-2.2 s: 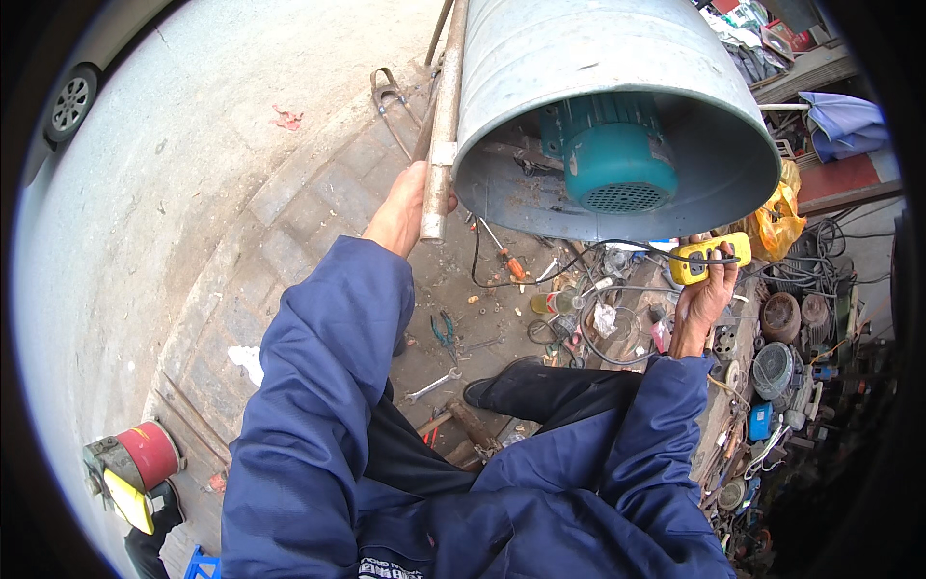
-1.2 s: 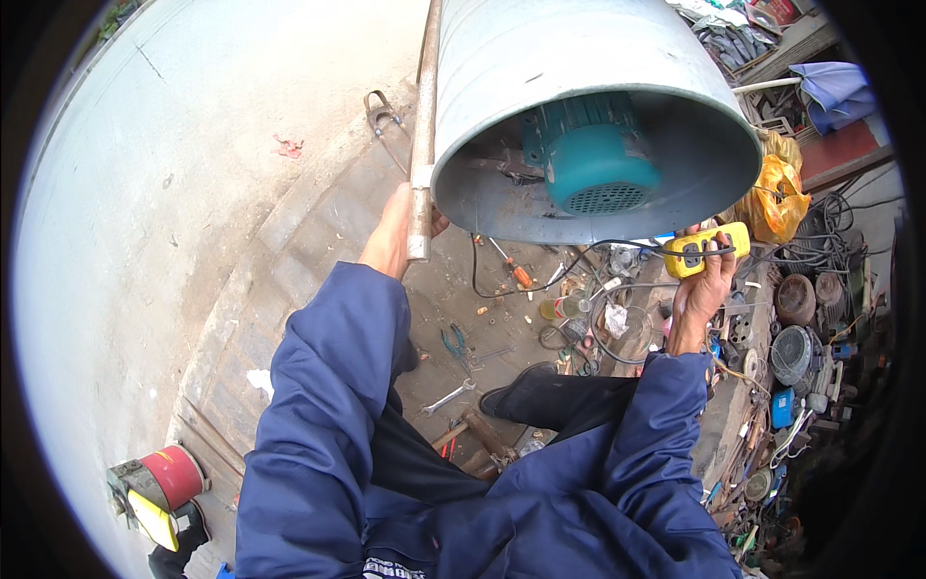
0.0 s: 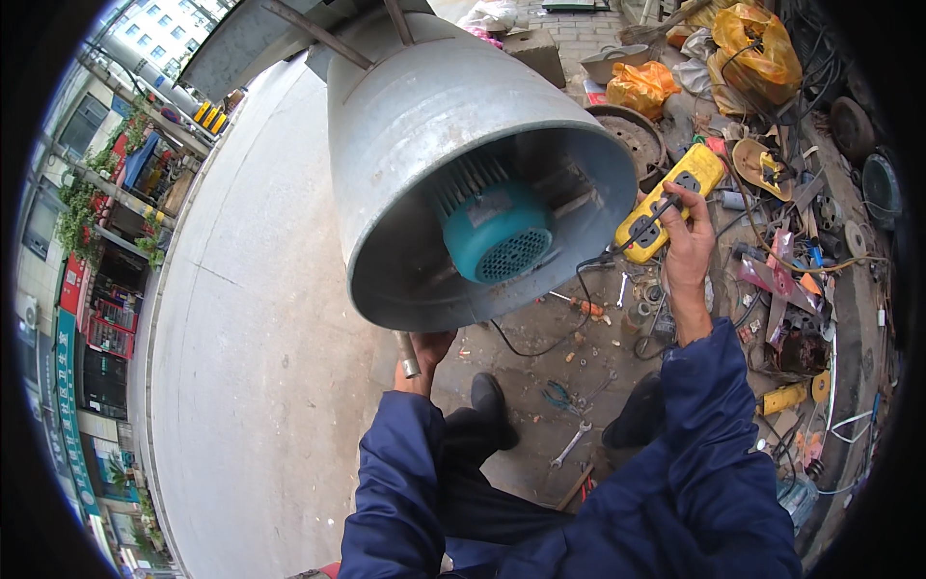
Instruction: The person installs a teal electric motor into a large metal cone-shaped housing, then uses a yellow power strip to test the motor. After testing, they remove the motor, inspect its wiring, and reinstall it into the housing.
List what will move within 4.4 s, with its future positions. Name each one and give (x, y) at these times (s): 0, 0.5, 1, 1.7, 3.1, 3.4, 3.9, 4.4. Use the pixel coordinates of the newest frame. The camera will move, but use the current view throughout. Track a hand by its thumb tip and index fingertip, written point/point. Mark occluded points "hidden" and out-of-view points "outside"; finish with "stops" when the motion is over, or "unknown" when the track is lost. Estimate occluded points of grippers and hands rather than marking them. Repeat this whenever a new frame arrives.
left hand: (422, 296)/(436, 289) (424, 294)/(437, 287) (422, 294)/(437, 289) (423, 295)/(437, 291) (435, 300)/(445, 285) (459, 307)/(455, 282) (437, 297)/(442, 291) (430, 291)/(443, 286)

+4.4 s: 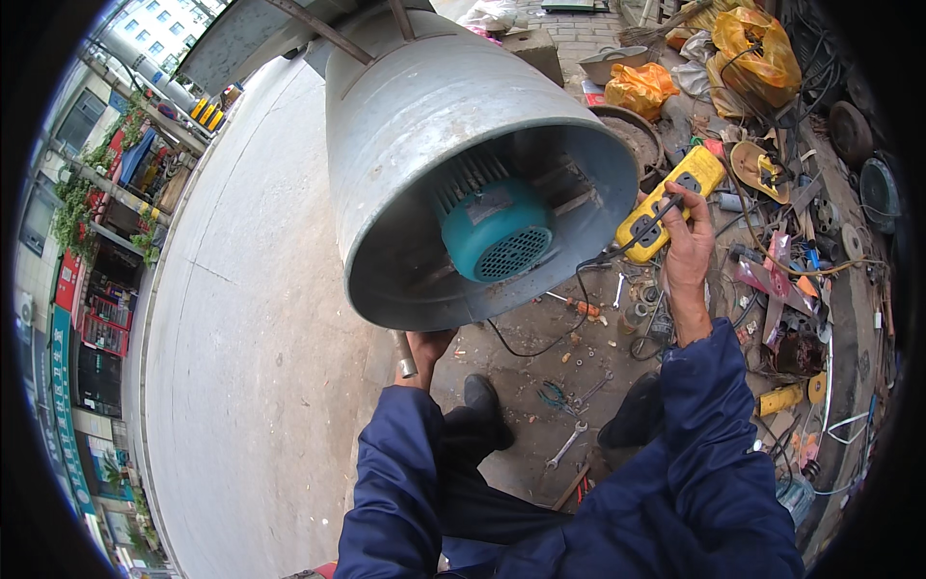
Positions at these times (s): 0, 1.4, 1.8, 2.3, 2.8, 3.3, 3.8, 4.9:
left hand: (427, 290)/(440, 285) (433, 307)/(446, 299) (425, 299)/(435, 289) (446, 312)/(447, 296) (443, 310)/(448, 300) (434, 305)/(442, 292) (427, 301)/(441, 289) (426, 298)/(445, 287)

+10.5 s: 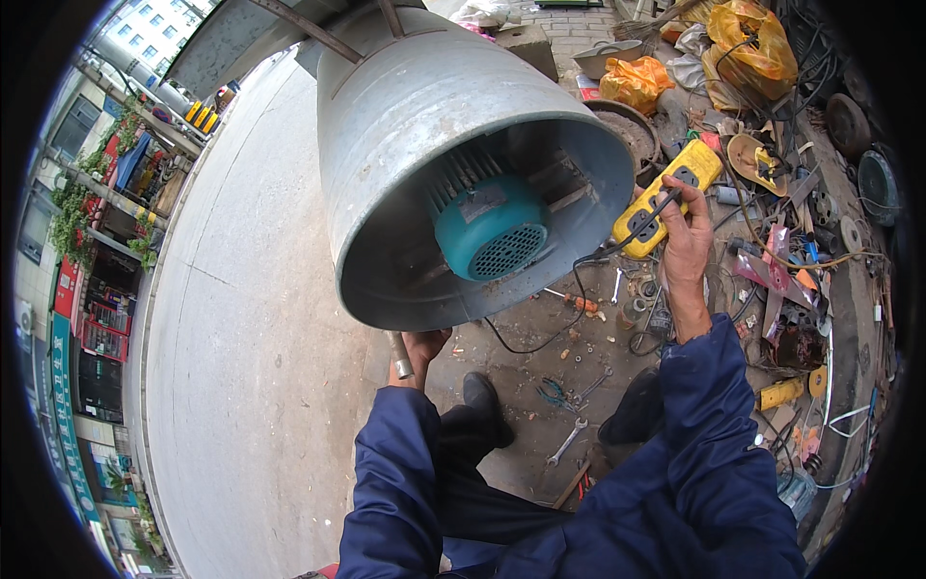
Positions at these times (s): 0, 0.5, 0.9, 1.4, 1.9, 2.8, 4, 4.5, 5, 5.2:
left hand: (415, 294)/(428, 293) (415, 294)/(428, 292) (416, 296)/(432, 288) (414, 298)/(430, 287) (418, 294)/(432, 288) (437, 306)/(442, 293) (444, 310)/(442, 294) (442, 308)/(441, 295) (426, 304)/(437, 294) (445, 311)/(443, 297)

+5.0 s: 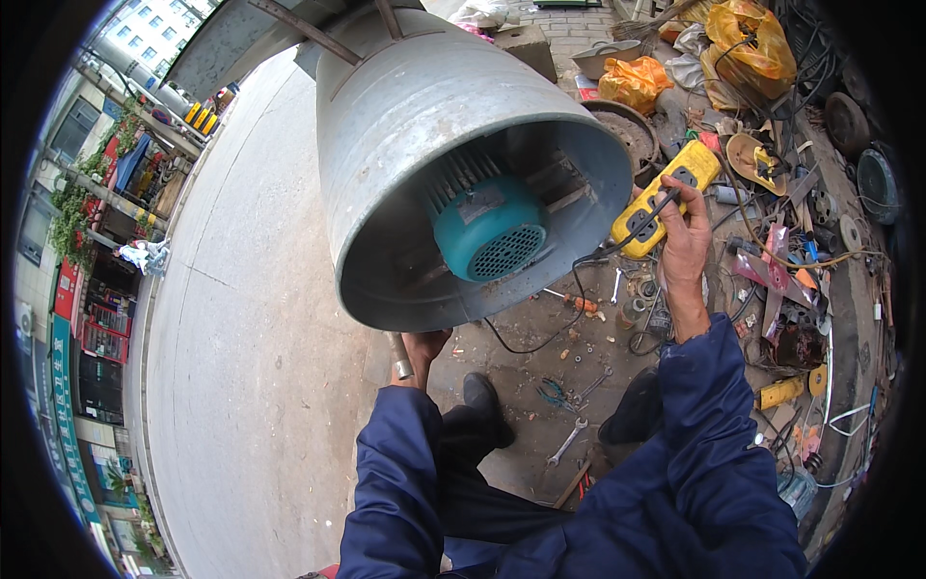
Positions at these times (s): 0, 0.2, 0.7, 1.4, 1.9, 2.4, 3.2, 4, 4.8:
left hand: (426, 305)/(436, 295) (445, 312)/(442, 298) (449, 316)/(443, 296) (444, 310)/(446, 300) (422, 302)/(435, 290) (438, 306)/(442, 290) (442, 308)/(446, 296) (436, 304)/(445, 292) (445, 312)/(440, 293)

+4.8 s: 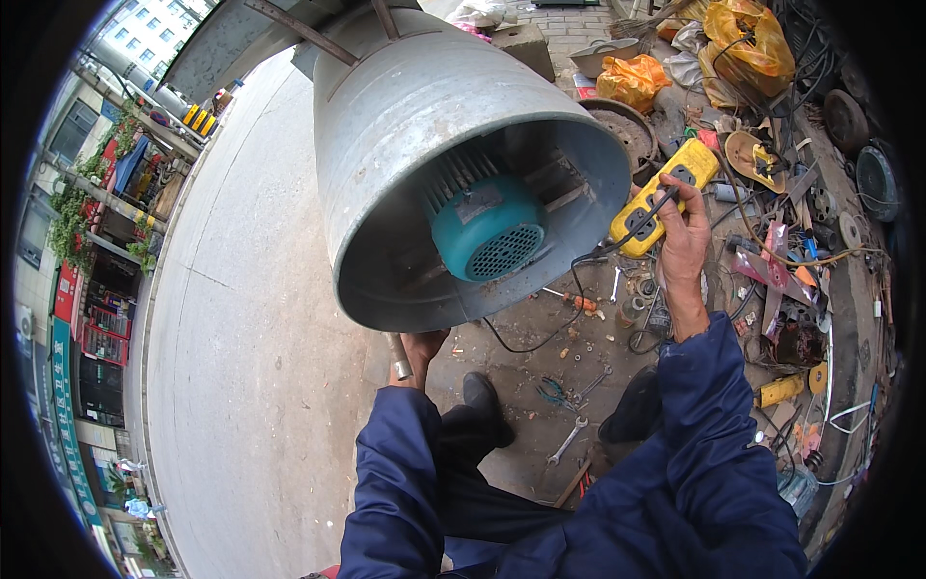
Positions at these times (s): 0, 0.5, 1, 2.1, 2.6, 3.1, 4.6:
left hand: (444, 312)/(439, 293) (420, 303)/(434, 288) (431, 306)/(441, 291) (447, 315)/(442, 300) (438, 309)/(442, 294) (445, 314)/(442, 298) (417, 299)/(428, 291)

